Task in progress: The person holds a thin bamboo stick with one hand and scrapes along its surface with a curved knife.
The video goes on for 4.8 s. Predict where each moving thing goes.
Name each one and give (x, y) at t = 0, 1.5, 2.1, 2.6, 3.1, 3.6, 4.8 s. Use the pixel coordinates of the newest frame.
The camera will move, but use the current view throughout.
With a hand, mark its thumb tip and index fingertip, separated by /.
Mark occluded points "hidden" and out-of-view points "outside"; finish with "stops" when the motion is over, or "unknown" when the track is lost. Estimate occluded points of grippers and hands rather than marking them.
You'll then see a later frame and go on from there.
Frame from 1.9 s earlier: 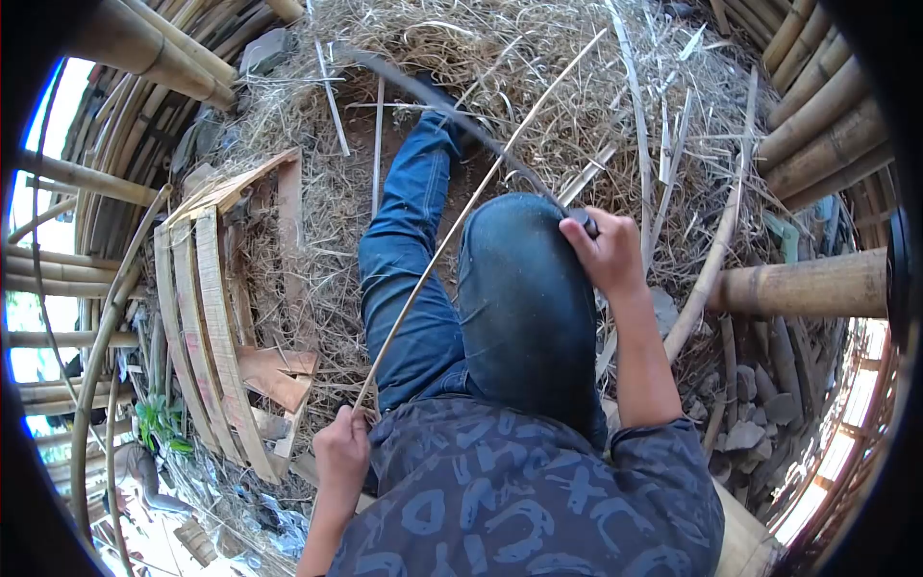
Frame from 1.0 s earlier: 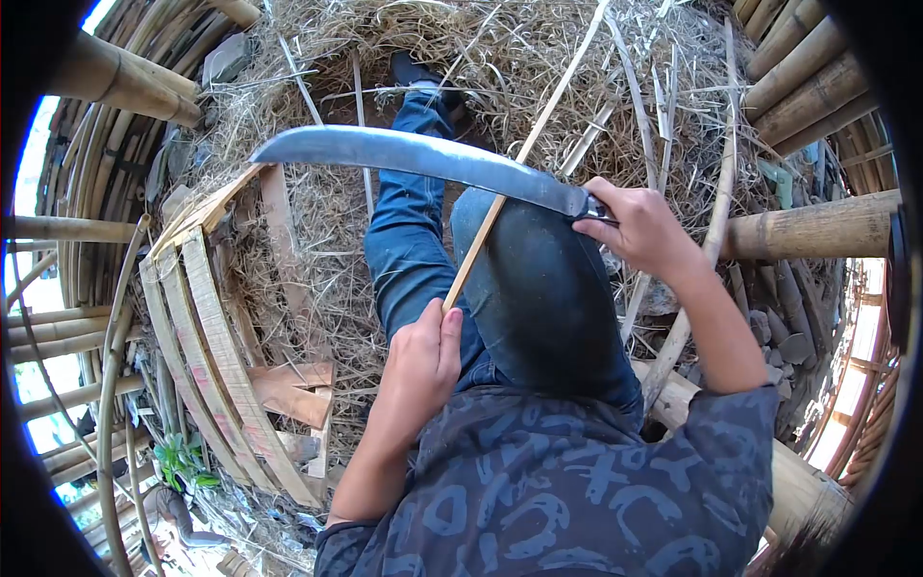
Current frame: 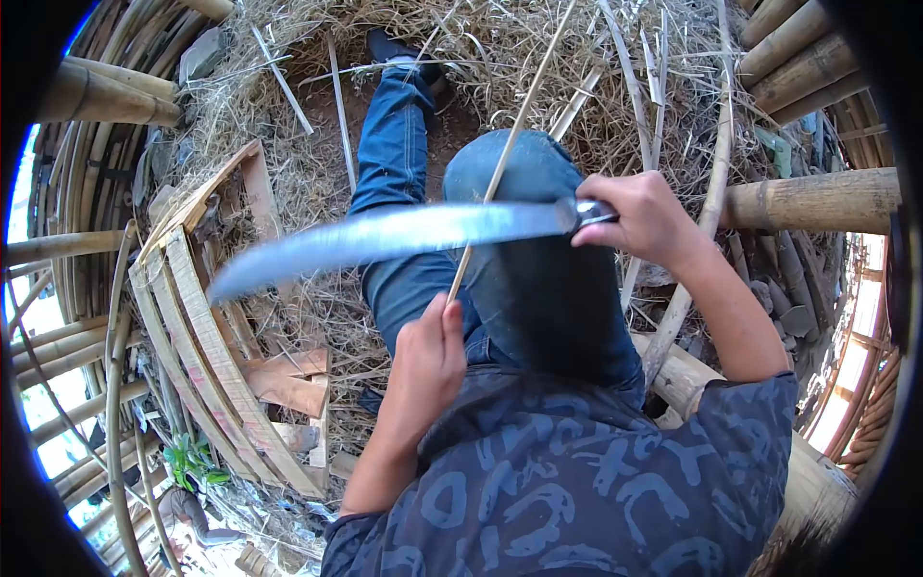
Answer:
curved machete knife: (418, 229) (411, 195) (407, 173) (417, 143) (410, 148) (396, 231) (398, 173)
thin bamboo stick: (512, 141) (496, 222) (491, 208) (531, 148) (495, 213) (508, 152) (481, 244)
left hand: (460, 300)/(454, 321) (441, 377)/(436, 387) (423, 378)/(419, 384) (477, 283)/(469, 302) (437, 385)/(432, 396) (467, 301)/(462, 311) (422, 416)/(418, 423)
right hand: (572, 250)/(585, 204) (556, 241)/(582, 193) (560, 236)/(582, 188) (569, 219)/(588, 176) (558, 227)/(582, 182) (537, 267)/(577, 226) (543, 243)/(583, 205)

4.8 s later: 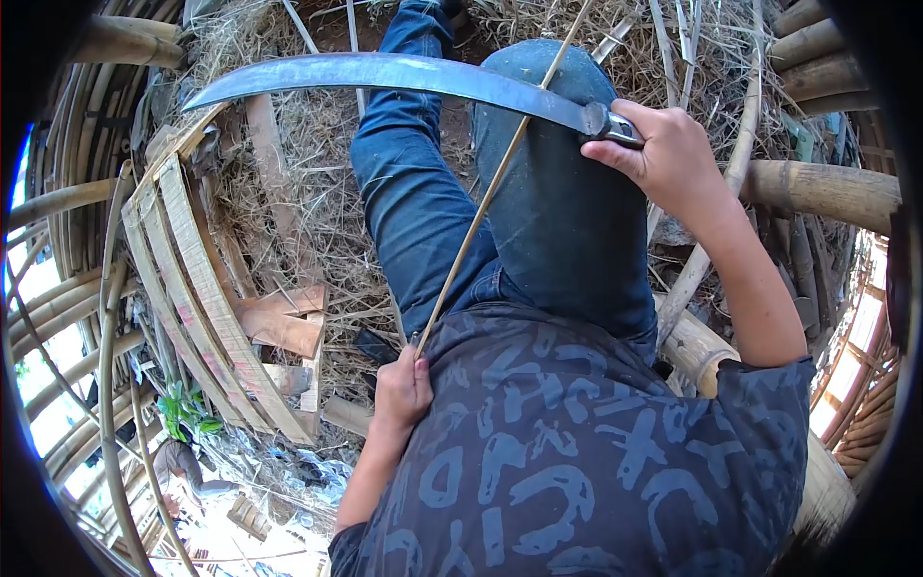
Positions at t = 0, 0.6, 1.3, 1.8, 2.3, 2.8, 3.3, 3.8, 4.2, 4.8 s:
curved machete knife: (421, 74) (435, 56) (440, 56) (432, 61) (432, 50) (413, 65) (435, 72) (431, 60) (423, 54) (435, 52)
thin bamboo stick: (500, 170) (466, 182) (586, 48) (540, 122) (507, 152) (529, 130) (577, 75) (504, 162) (491, 160) (576, 69)
left hand: (424, 355)/(419, 363) (381, 411)/(381, 415) (532, 179)/(510, 199) (482, 300)/(473, 306) (420, 362)/(419, 368) (432, 316)/(426, 305) (513, 216)/(502, 228) (429, 336)/(425, 341) (406, 350)/(403, 354) (511, 181)/(491, 195)
right hand: (581, 157)/(620, 131) (591, 146)/(622, 116) (604, 144)/(632, 131) (592, 146)/(623, 119) (591, 143)/(620, 108) (594, 151)/(618, 118) (601, 146)/(628, 117) (596, 142)/(622, 96) (597, 141)/(618, 102) (595, 139)/(621, 108)

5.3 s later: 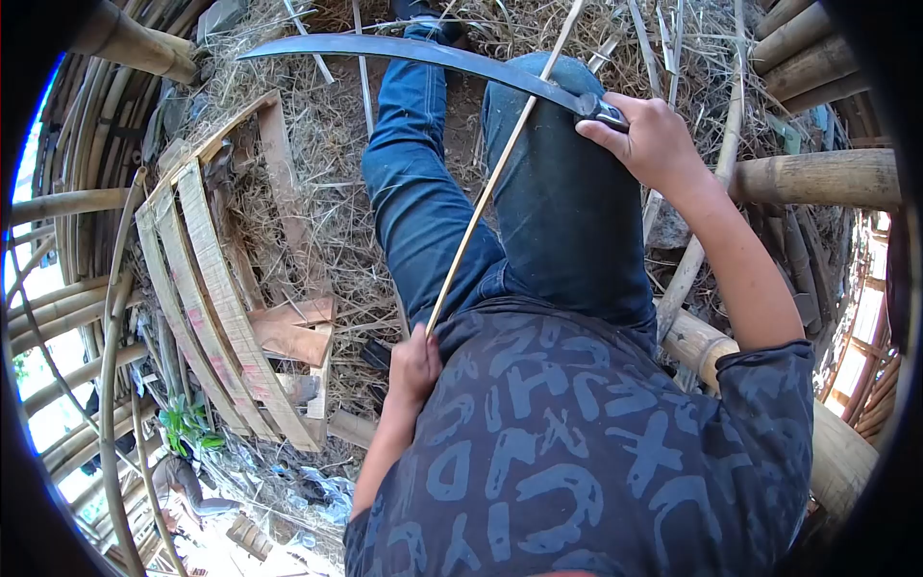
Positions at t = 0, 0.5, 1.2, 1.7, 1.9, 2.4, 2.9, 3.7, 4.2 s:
curved machete knife: (444, 55) (433, 62) (456, 46) (441, 53) (446, 60) (452, 67) (462, 47) (451, 66) (453, 58)
thin bamboo stick: (503, 160) (525, 123) (528, 144) (518, 150) (552, 79) (539, 119) (501, 178) (545, 135) (522, 179)
left hand: (432, 334)/(427, 337) (444, 274)/(434, 286) (467, 273)/(461, 285) (440, 314)/(440, 310) (492, 229)/(490, 241) (491, 232)/(488, 252) (431, 348)/(430, 357) (496, 256)/(487, 259) (457, 340)/(446, 337)
right hand: (577, 130)/(605, 103) (572, 138)/(601, 112) (585, 124)/(614, 114) (579, 130)/(608, 120) (577, 135)/(611, 119) (581, 136)/(616, 112) (586, 122)/(621, 120) stops

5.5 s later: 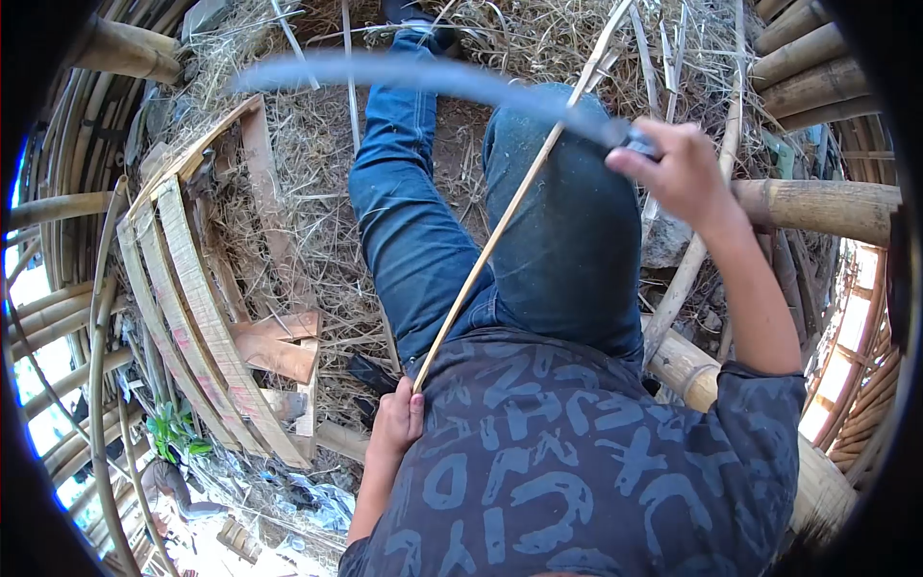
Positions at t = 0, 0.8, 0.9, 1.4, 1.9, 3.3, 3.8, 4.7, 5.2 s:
curved machete knife: (454, 79) (506, 31) (486, 86) (495, 53) (495, 6) (422, 61) (411, 135) (448, 104) (455, 89)
thin bamboo stick: (525, 183) (512, 177) (510, 177) (478, 142) (535, 90) (600, 6) (612, 1) (582, 101) (565, 109)
left hand: (421, 392)/(414, 392) (419, 393)/(411, 402) (424, 395)/(414, 400) (410, 374)/(405, 382) (456, 319)/(458, 340) (526, 218)/(497, 216) (526, 215)/(501, 213) (522, 252)/(502, 256) (494, 279)/(475, 288)
right hand: (603, 162)/(646, 158) (640, 133)/(669, 131) (638, 144)/(665, 130) (621, 138)/(635, 129) (605, 148)/(625, 161) (574, 166)/(609, 165) (580, 182)/(622, 152) (594, 176)/(639, 167) (600, 169)/(635, 174)

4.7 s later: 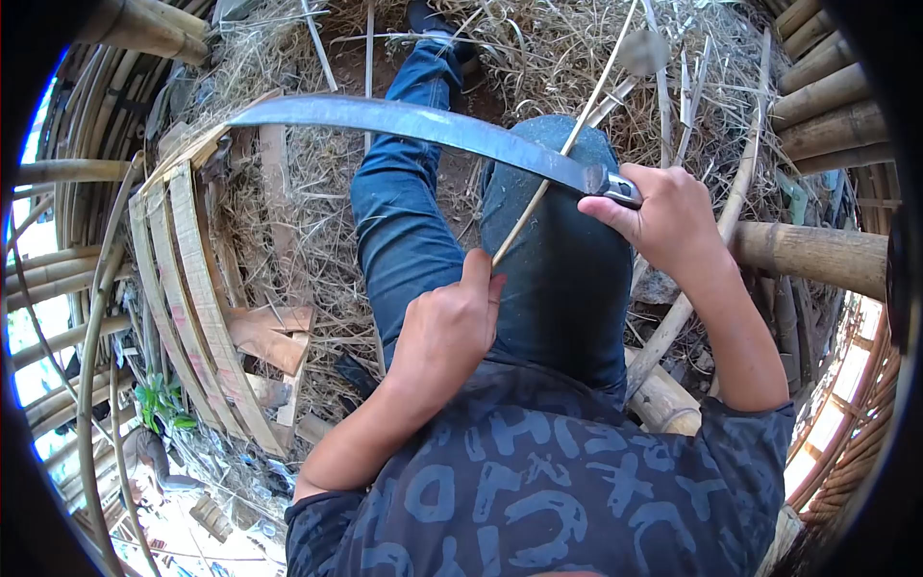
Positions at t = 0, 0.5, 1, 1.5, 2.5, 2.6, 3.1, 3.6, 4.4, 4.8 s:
curved machete knife: (440, 127) (446, 113) (438, 158) (454, 131) (456, 123) (452, 126) (437, 148) (455, 158) (475, 143) (515, 156)
thin bamboo stick: (574, 133) (555, 139) (535, 152) (508, 211) (466, 249) (464, 249) (565, 134) (608, 130) (608, 127) (578, 54)
left hand: (496, 280)/(477, 281) (466, 303)/(447, 309) (473, 270)/(460, 269) (448, 353)/(437, 358) (382, 376)/(373, 383) (371, 386)/(360, 397) (445, 317)/(432, 329) (510, 268)/(500, 302) (520, 272)/(510, 306) (486, 256)/(483, 296)
right hand: (575, 211)/(630, 204) (580, 205)/(624, 210) (569, 221)/(630, 211) (575, 208)/(632, 204) (582, 201)/(635, 206) (585, 204)/(639, 206) (589, 210)/(636, 207) (600, 223)/(639, 207) (599, 216)/(644, 210) (608, 226)/(648, 217)

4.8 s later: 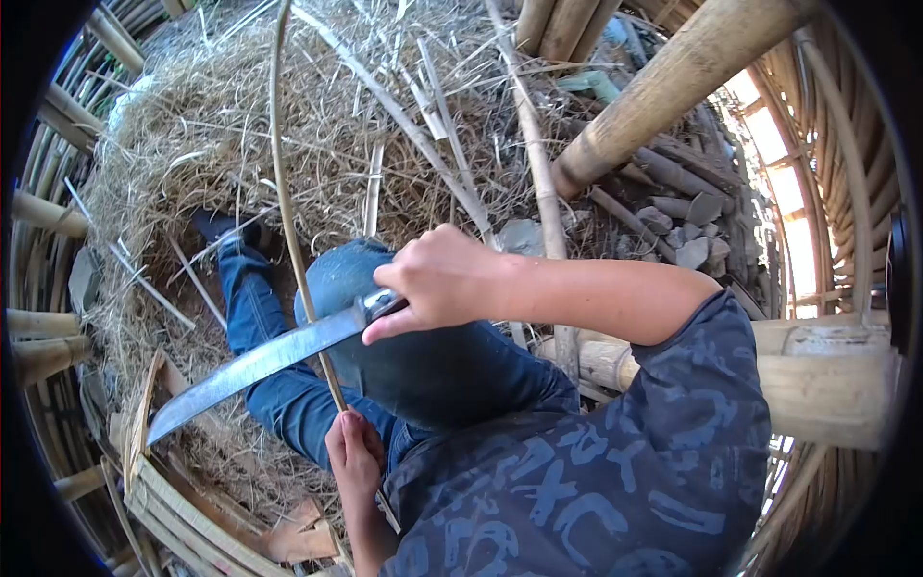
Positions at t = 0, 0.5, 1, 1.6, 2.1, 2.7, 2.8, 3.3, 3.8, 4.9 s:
curved machete knife: (281, 352) (271, 368) (272, 348) (259, 330) (257, 315) (245, 309) (247, 316) (251, 328) stops
thin bamboo stick: (284, 209) (294, 255) (307, 276) (351, 327) (323, 288) (358, 344) (351, 339) (330, 298) (348, 357) (350, 352)
left hand: (341, 408)/(364, 432) (336, 413)/(357, 438) (335, 418)/(352, 428) (375, 496)/(380, 496) (349, 397)/(351, 408) (386, 471)/(381, 477) (379, 471)/(377, 476) (365, 414)/(359, 422) (376, 462)/(380, 468) (380, 450)/(377, 457)
right hand: (375, 340)/(416, 287) (383, 358)/(407, 307) (380, 342)/(417, 291) (380, 339)/(409, 287) (383, 334)/(411, 286) (381, 332)/(404, 286) (383, 335)/(408, 288) (387, 328)/(387, 283) (381, 332)/(382, 280) (383, 326)/(381, 276)

